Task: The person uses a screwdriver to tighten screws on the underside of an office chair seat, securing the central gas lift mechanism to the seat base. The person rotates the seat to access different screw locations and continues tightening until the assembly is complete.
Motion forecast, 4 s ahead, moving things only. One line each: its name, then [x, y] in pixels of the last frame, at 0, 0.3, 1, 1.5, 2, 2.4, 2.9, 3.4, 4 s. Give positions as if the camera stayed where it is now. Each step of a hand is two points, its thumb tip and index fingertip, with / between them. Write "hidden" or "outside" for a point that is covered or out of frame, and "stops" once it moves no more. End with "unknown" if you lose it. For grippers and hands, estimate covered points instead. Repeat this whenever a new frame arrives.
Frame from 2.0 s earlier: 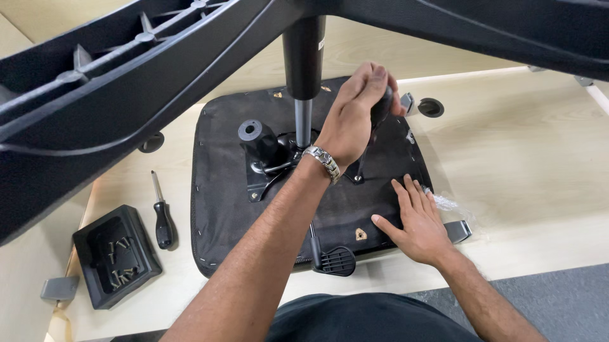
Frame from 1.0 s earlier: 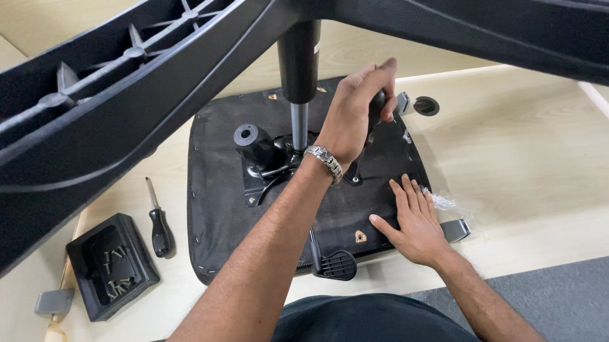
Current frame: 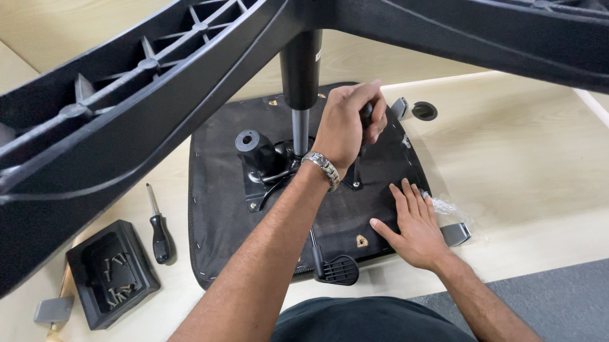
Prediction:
long black-handled screwdriver: [364, 138] [356, 137] [371, 137] [381, 137] [363, 141] [354, 149] [371, 146] [352, 139] [360, 146]
left hand: [372, 80]/[380, 116] [388, 94]/[363, 109] [380, 113]/[355, 91] [398, 139]/[392, 111] [358, 138]/[369, 134] [378, 128]/[362, 117] [389, 146]/[377, 138] [346, 131]/[350, 123] [365, 130]/[370, 121]

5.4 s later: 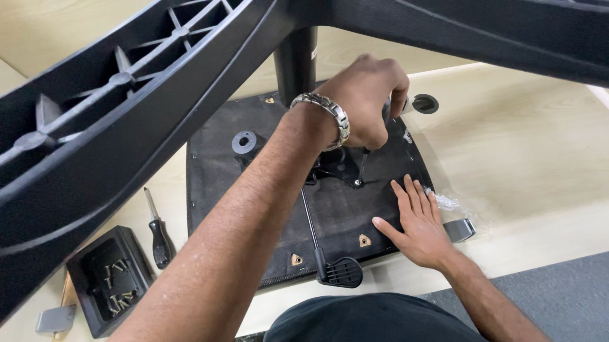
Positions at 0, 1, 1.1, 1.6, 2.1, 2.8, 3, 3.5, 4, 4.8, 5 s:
long black-handled screwdriver: [375, 133] [360, 141] [360, 141] [359, 144] [375, 167] [369, 166] [374, 162] [371, 152] [373, 154] [400, 146] [395, 146]
left hand: [366, 136]/[380, 117] [363, 126]/[366, 121] [362, 131]/[364, 129] [349, 151]/[356, 139] [386, 183]/[375, 170] [317, 205]/[275, 191] [317, 213]/[245, 190] [321, 215]/[252, 176] [317, 218]/[253, 174] [330, 122]/[308, 126] [324, 112]/[314, 129]

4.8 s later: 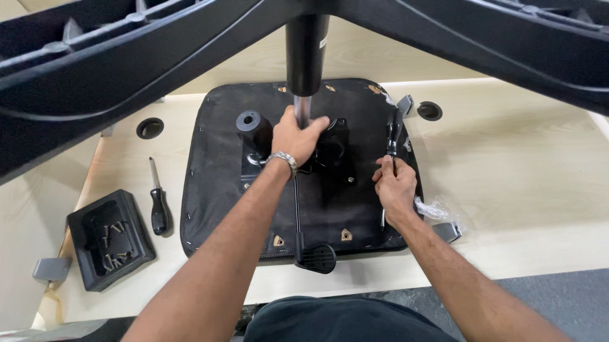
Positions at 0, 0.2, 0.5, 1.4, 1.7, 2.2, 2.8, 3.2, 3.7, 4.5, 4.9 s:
long black-handled screwdriver: [392, 152] [387, 151] [387, 148] [339, 118] [336, 121] [341, 130] [367, 150] [387, 137] [367, 130] [382, 130] [382, 130]
left hand: [325, 119]/[305, 121] [322, 108]/[310, 125] [321, 124]/[310, 131] [295, 215]/[237, 172] [299, 207]/[231, 167] [304, 202]/[231, 161] stops
right hand: [386, 156]/[377, 163] [383, 154]/[374, 162] [382, 152]/[375, 160] [332, 120]/[330, 118] [333, 125]/[328, 123] [337, 133]/[335, 121] [358, 158]/[362, 156] [380, 129]/[374, 141] [354, 135]/[360, 130] [366, 133]/[374, 133] [366, 132]/[373, 132]

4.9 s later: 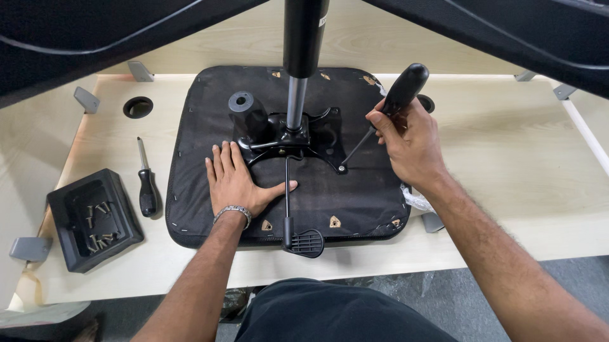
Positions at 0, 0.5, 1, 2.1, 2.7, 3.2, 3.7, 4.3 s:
long black-handled screwdriver: [385, 113] [383, 115] [387, 112] [354, 119] [361, 116] [361, 113] [355, 110] [366, 118]
right hand: [369, 115]/[376, 115] [368, 118]/[375, 118] [372, 113]/[381, 113] [349, 111]/[362, 89] [358, 84]/[372, 82] [356, 97]/[364, 75] [349, 96]/[350, 62] [357, 104]/[378, 86]

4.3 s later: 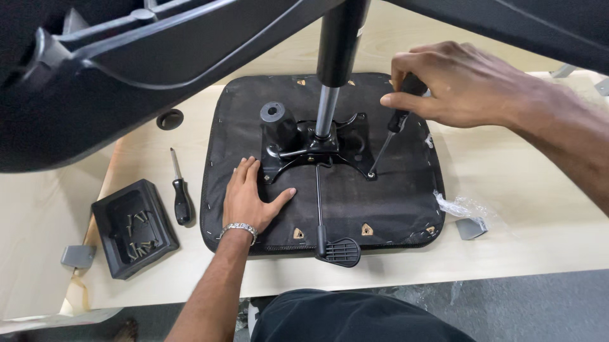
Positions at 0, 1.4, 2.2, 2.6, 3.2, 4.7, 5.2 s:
left hand: [292, 193]/[255, 163] [308, 195]/[293, 186] [352, 243]/[318, 255] [365, 244]/[327, 253] [359, 243]/[324, 250] [287, 205]/[259, 219] [286, 200]/[263, 220]
right hand: [388, 107]/[409, 88] [408, 96]/[435, 91] [406, 100]/[425, 87] [409, 96]/[429, 84] [407, 94]/[426, 82] [397, 111]/[387, 91] [394, 106]/[413, 85]

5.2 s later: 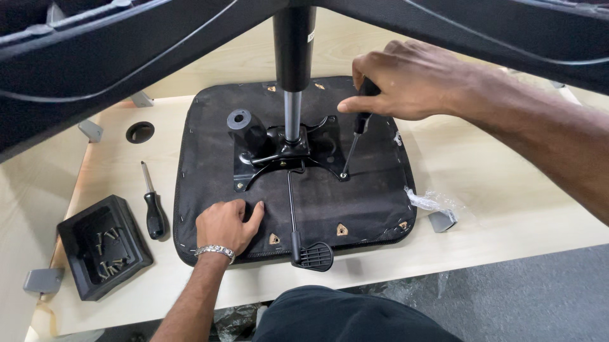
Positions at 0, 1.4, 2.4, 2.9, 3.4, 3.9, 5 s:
long black-handled screwdriver: [361, 123] [365, 124] [351, 127] [347, 133] [353, 132] [368, 133] [370, 134]
left hand: [263, 205]/[241, 226] [256, 200]/[243, 224] stops
right hand: [352, 106]/[371, 85] [363, 102]/[416, 98] [343, 101]/[376, 93] [338, 130]/[349, 115] [349, 127]/[346, 105] [360, 141]/[366, 119] [382, 142]/[375, 125]

